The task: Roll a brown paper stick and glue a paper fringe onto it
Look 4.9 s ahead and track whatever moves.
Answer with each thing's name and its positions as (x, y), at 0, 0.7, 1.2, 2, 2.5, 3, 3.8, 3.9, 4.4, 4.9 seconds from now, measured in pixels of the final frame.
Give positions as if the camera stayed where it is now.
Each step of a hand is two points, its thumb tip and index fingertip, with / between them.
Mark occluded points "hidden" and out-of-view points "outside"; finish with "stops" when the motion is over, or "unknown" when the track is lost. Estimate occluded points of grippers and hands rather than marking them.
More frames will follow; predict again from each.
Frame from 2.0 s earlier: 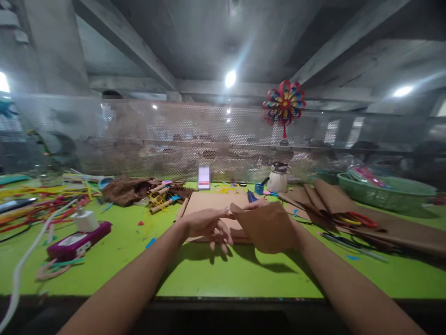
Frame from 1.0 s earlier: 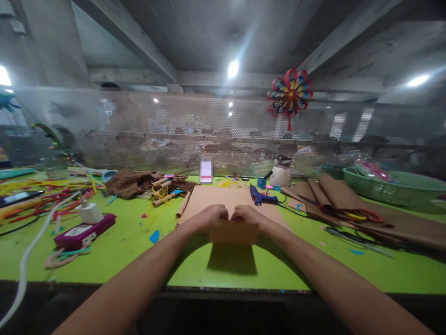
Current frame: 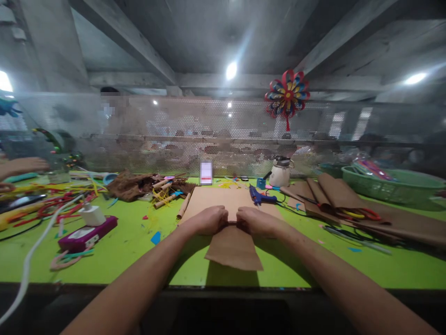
brown paper strip: (233, 247) (234, 254) (237, 260) (242, 259) (236, 260) (236, 261) (236, 257) (234, 258) (232, 260) (227, 265)
left hand: (222, 224)/(224, 225) (223, 225)/(223, 228) (224, 223)/(225, 226) (228, 217)/(226, 225) (232, 217)/(225, 223) (232, 217)/(229, 224) (230, 217)/(224, 224) (229, 217)/(224, 224) (232, 218)/(228, 225) (232, 220)/(228, 226)
right hand: (244, 227)/(242, 226) (243, 226)/(240, 225) (242, 222)/(239, 224) (236, 213)/(235, 218) (238, 213)/(234, 213) (233, 211)/(243, 223) (236, 212)/(245, 222) (236, 215)/(242, 223) (234, 217)/(242, 225) (233, 221)/(241, 229)

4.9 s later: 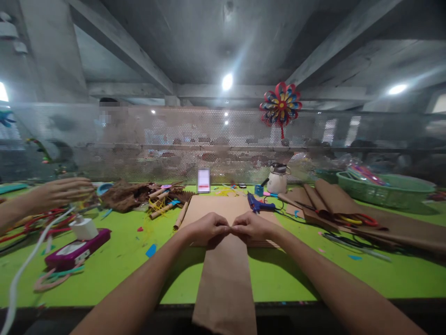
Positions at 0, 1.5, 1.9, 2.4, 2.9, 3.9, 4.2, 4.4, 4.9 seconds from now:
brown paper strip: (226, 279) (230, 267) (233, 270) (228, 272) (223, 276) (218, 281) (226, 281) (234, 282) (238, 267)
left hand: (232, 230)/(227, 237) (228, 226)/(222, 235) (226, 223)/(218, 231) (225, 222)/(211, 228) (231, 230)/(228, 237) (230, 231)/(220, 236) (232, 229)/(222, 237) (234, 228)/(225, 236) (229, 224)/(220, 233)
right hand: (232, 231)/(241, 239) (236, 226)/(243, 234) (239, 222)/(244, 231) (243, 222)/(247, 231) (239, 229)/(246, 237) (237, 230)/(244, 238) (235, 231)/(239, 238) (235, 229)/(246, 238) (240, 221)/(250, 228)

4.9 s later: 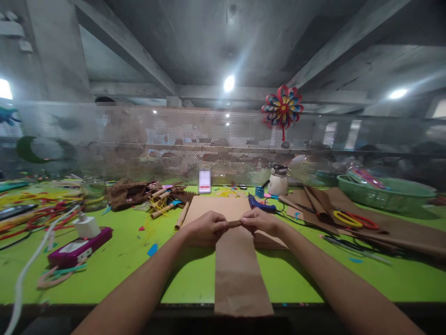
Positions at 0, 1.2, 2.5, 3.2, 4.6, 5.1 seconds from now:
brown paper strip: (239, 268) (229, 268) (230, 273) (235, 272) (239, 275) (233, 271)
right hand: (241, 221)/(251, 229) (244, 230)/(236, 231) (233, 233)/(232, 234) (239, 232)/(236, 235) (241, 235)/(242, 235) (236, 229)/(236, 230)

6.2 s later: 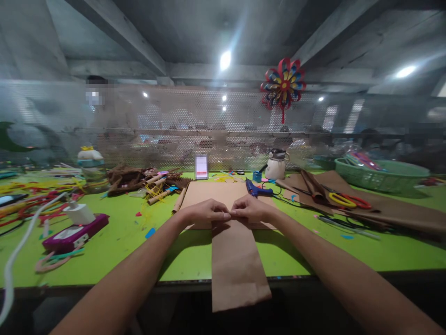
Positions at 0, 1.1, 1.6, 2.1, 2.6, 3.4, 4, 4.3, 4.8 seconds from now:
brown paper strip: (236, 262) (246, 258) (244, 251) (252, 254) (227, 224) (234, 250) (232, 236) (233, 236) (232, 242)
left hand: (231, 218)/(228, 223) (232, 218)/(224, 221) (229, 209)/(221, 216) (229, 209)/(225, 219) (221, 198)/(222, 205) (222, 216)/(222, 220) (224, 216)/(224, 219) (220, 217)/(222, 219) (217, 220)/(219, 220)
right hand: (231, 214)/(237, 219) (238, 211)/(244, 217) (237, 204)/(248, 212) (245, 208)/(233, 201) (235, 214)/(234, 217) (230, 216)/(229, 217) (232, 216)/(231, 219) (237, 217)/(234, 220) (242, 219)/(240, 219)

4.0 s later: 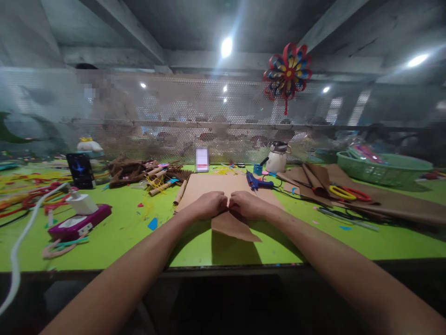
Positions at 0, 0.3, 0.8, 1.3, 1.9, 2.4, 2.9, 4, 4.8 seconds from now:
brown paper strip: (232, 226) (233, 226) (232, 232) (229, 236) (229, 236) (232, 232) (238, 235) (249, 233) (252, 231)
left hand: (224, 207)/(224, 210) (221, 208)/(223, 210) (217, 211)/(219, 211) (223, 208)/(222, 210) (214, 209)/(218, 211) (225, 199)/(215, 209) (228, 204)/(223, 210) (233, 204)/(228, 208) (234, 205)/(226, 210)
right hand: (232, 207)/(231, 211) (237, 208)/(234, 211) (242, 210)/(240, 210) (242, 212)/(240, 211) (239, 211)/(238, 210) (234, 201)/(233, 203) (233, 200)/(233, 203) (231, 195)/(237, 198) (238, 196)/(241, 198)

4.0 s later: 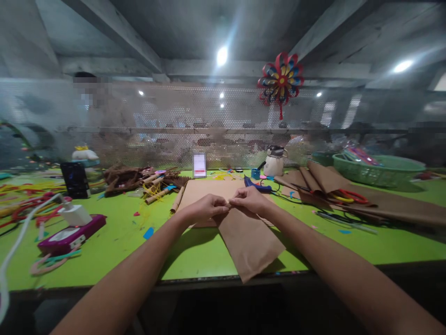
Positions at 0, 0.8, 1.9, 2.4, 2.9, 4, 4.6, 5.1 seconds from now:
brown paper strip: (247, 240) (250, 238) (263, 243) (236, 241) (229, 245) (233, 241) stops
left hand: (231, 211)/(226, 215) (232, 211)/(224, 217) (229, 214)/(234, 219) (226, 198)/(226, 204) (226, 214)/(224, 218) (217, 217)/(222, 218) (219, 215)/(219, 216) (216, 217)/(219, 217)
right hand: (229, 201)/(235, 204) (236, 202)/(239, 204) (244, 207)/(235, 207) (234, 212)/(234, 214) (229, 214)/(227, 216) (244, 217)/(240, 215) (240, 216)/(238, 216) (242, 220)/(239, 216)

